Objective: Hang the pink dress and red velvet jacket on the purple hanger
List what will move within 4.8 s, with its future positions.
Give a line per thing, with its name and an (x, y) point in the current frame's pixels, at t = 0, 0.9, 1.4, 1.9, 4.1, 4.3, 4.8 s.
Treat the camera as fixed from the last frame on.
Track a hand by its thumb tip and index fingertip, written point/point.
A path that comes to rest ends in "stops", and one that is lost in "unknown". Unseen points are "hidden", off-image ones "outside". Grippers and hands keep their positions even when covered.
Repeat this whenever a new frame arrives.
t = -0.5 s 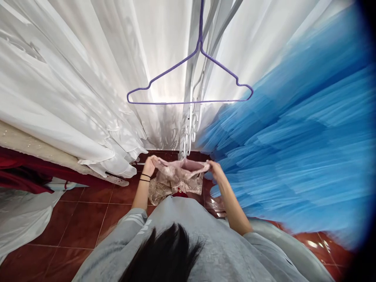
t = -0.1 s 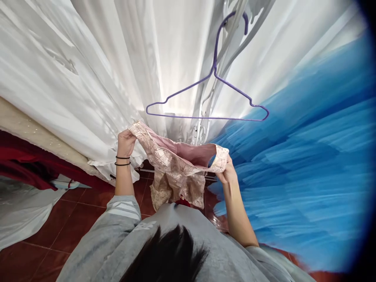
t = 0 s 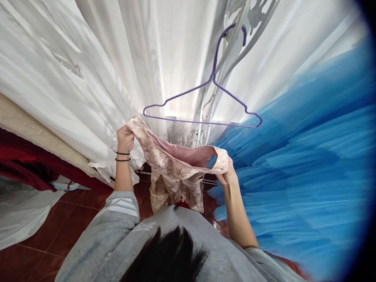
pink brocade dress: (176, 172) (183, 163) (201, 164) (211, 159) (195, 158) stops
red velvet jacket: (183, 204) hidden hidden hidden (179, 196) (186, 186) (190, 192)
purple hanger: (209, 102) (212, 102) (213, 111) (214, 109) (209, 104) stops
left hand: (141, 132)/(136, 125) (164, 118)/(161, 119) stops
right hand: (213, 159)/(215, 151) (238, 156)/(240, 151) (293, 138)/(285, 133) (272, 118)/(276, 116) (182, 193)/(183, 191) (191, 179)/(190, 177) (202, 174)/(197, 173)

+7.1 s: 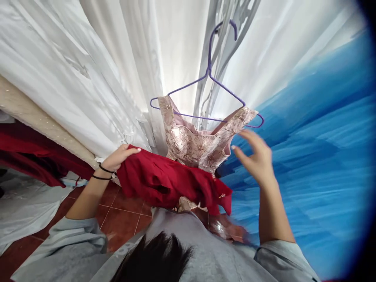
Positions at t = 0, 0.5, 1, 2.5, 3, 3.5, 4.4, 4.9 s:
pink brocade dress: (194, 153) (191, 156) (188, 149) (207, 173) stops
red velvet jacket: (170, 183) (124, 138) (154, 116) (170, 124) (191, 126) (186, 127) (215, 121) (201, 124)
purple hanger: (207, 97) (203, 98) (203, 97) (204, 106) (204, 106) (207, 98) (210, 96) (207, 81)
left hand: (145, 150)/(141, 155) (130, 96)/(124, 96) (176, 76)/(169, 78) (163, 91)/(147, 99) (168, 99)/(152, 107) (171, 100)/(155, 107) (172, 102)/(159, 110) (167, 105)/(165, 103)
right hand: (233, 145)/(234, 134) (237, 114)/(247, 122) (232, 119)/(242, 130) unknown

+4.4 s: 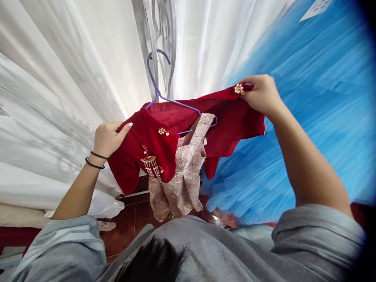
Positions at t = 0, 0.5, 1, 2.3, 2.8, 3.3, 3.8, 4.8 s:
red velvet jacket: (176, 135) (164, 140) (167, 141) (173, 143) (171, 143) (170, 144) (168, 143) (171, 143)
purple hanger: (164, 114) (158, 100) (158, 100) (158, 99) (158, 102) stops
left hand: (130, 125)/(117, 136) (124, 130)/(123, 128) (154, 138)/(156, 125) (164, 106)/(157, 114) (173, 131)/(165, 129) (166, 143)/(163, 147) (155, 118)/(155, 123) (167, 120)/(166, 120)
right hand: (235, 93)/(236, 95) (191, 148)/(191, 134) (169, 195)/(171, 193) (185, 182)/(187, 183) (157, 187)/(157, 180) unknown

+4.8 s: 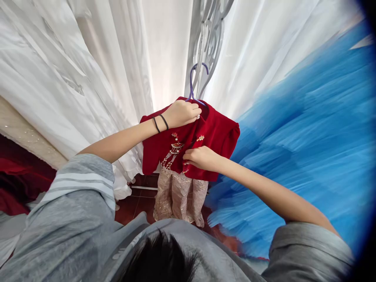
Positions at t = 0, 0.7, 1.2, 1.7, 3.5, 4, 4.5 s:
pink brocade dress: (179, 190) (179, 190) (179, 190) (179, 190) (183, 170) (178, 164) (178, 154)
red velvet jacket: (191, 141) (193, 141) (191, 139) (189, 140) hidden hidden (170, 213)
purple hanger: (193, 100) (193, 100) (193, 100) (193, 100) (193, 100) (193, 100) (188, 114)
left hand: (194, 118)/(192, 119) (200, 118)/(190, 124) (191, 124)/(193, 121) (177, 141)/(155, 123) (153, 160)/(160, 163) (159, 166)/(160, 164) (142, 121)/(147, 118)
right hand: (188, 158)/(187, 159) (168, 143)/(163, 132) (178, 182)/(175, 170) (187, 148)/(212, 136) unknown

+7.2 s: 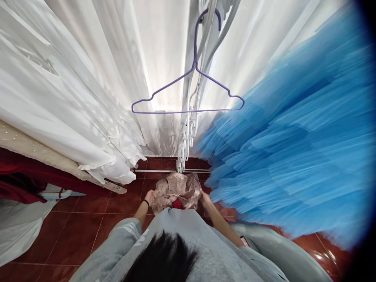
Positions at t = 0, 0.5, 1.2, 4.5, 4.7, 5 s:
pink brocade dress: (176, 190) (173, 160) (176, 150) (185, 145) stops
red velvet jacket: (177, 204) (177, 204) (177, 204) (190, 183) (199, 184) (194, 179)
left hand: (160, 176)/(162, 179) (133, 138)/(128, 129) (155, 109)/(152, 108) (184, 186)/(183, 171) (189, 181)/(187, 165) (176, 167)/(176, 159)
right hand: (199, 174)/(197, 178) (201, 142)/(205, 133) (225, 136)/(227, 131) unknown

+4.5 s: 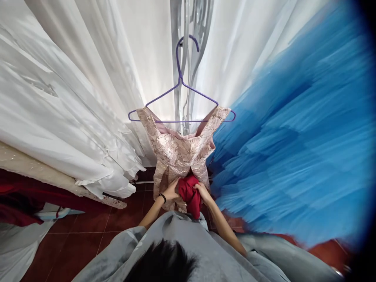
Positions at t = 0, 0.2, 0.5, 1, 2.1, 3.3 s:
red velvet jacket: (190, 193) (199, 195) (193, 191) (197, 178) (183, 173) (128, 192)
left hand: (184, 197)/(183, 181) (188, 192)/(185, 175) (174, 178)/(174, 170) (146, 173)/(144, 171) (147, 185)/(147, 182) (95, 162)/(98, 167)

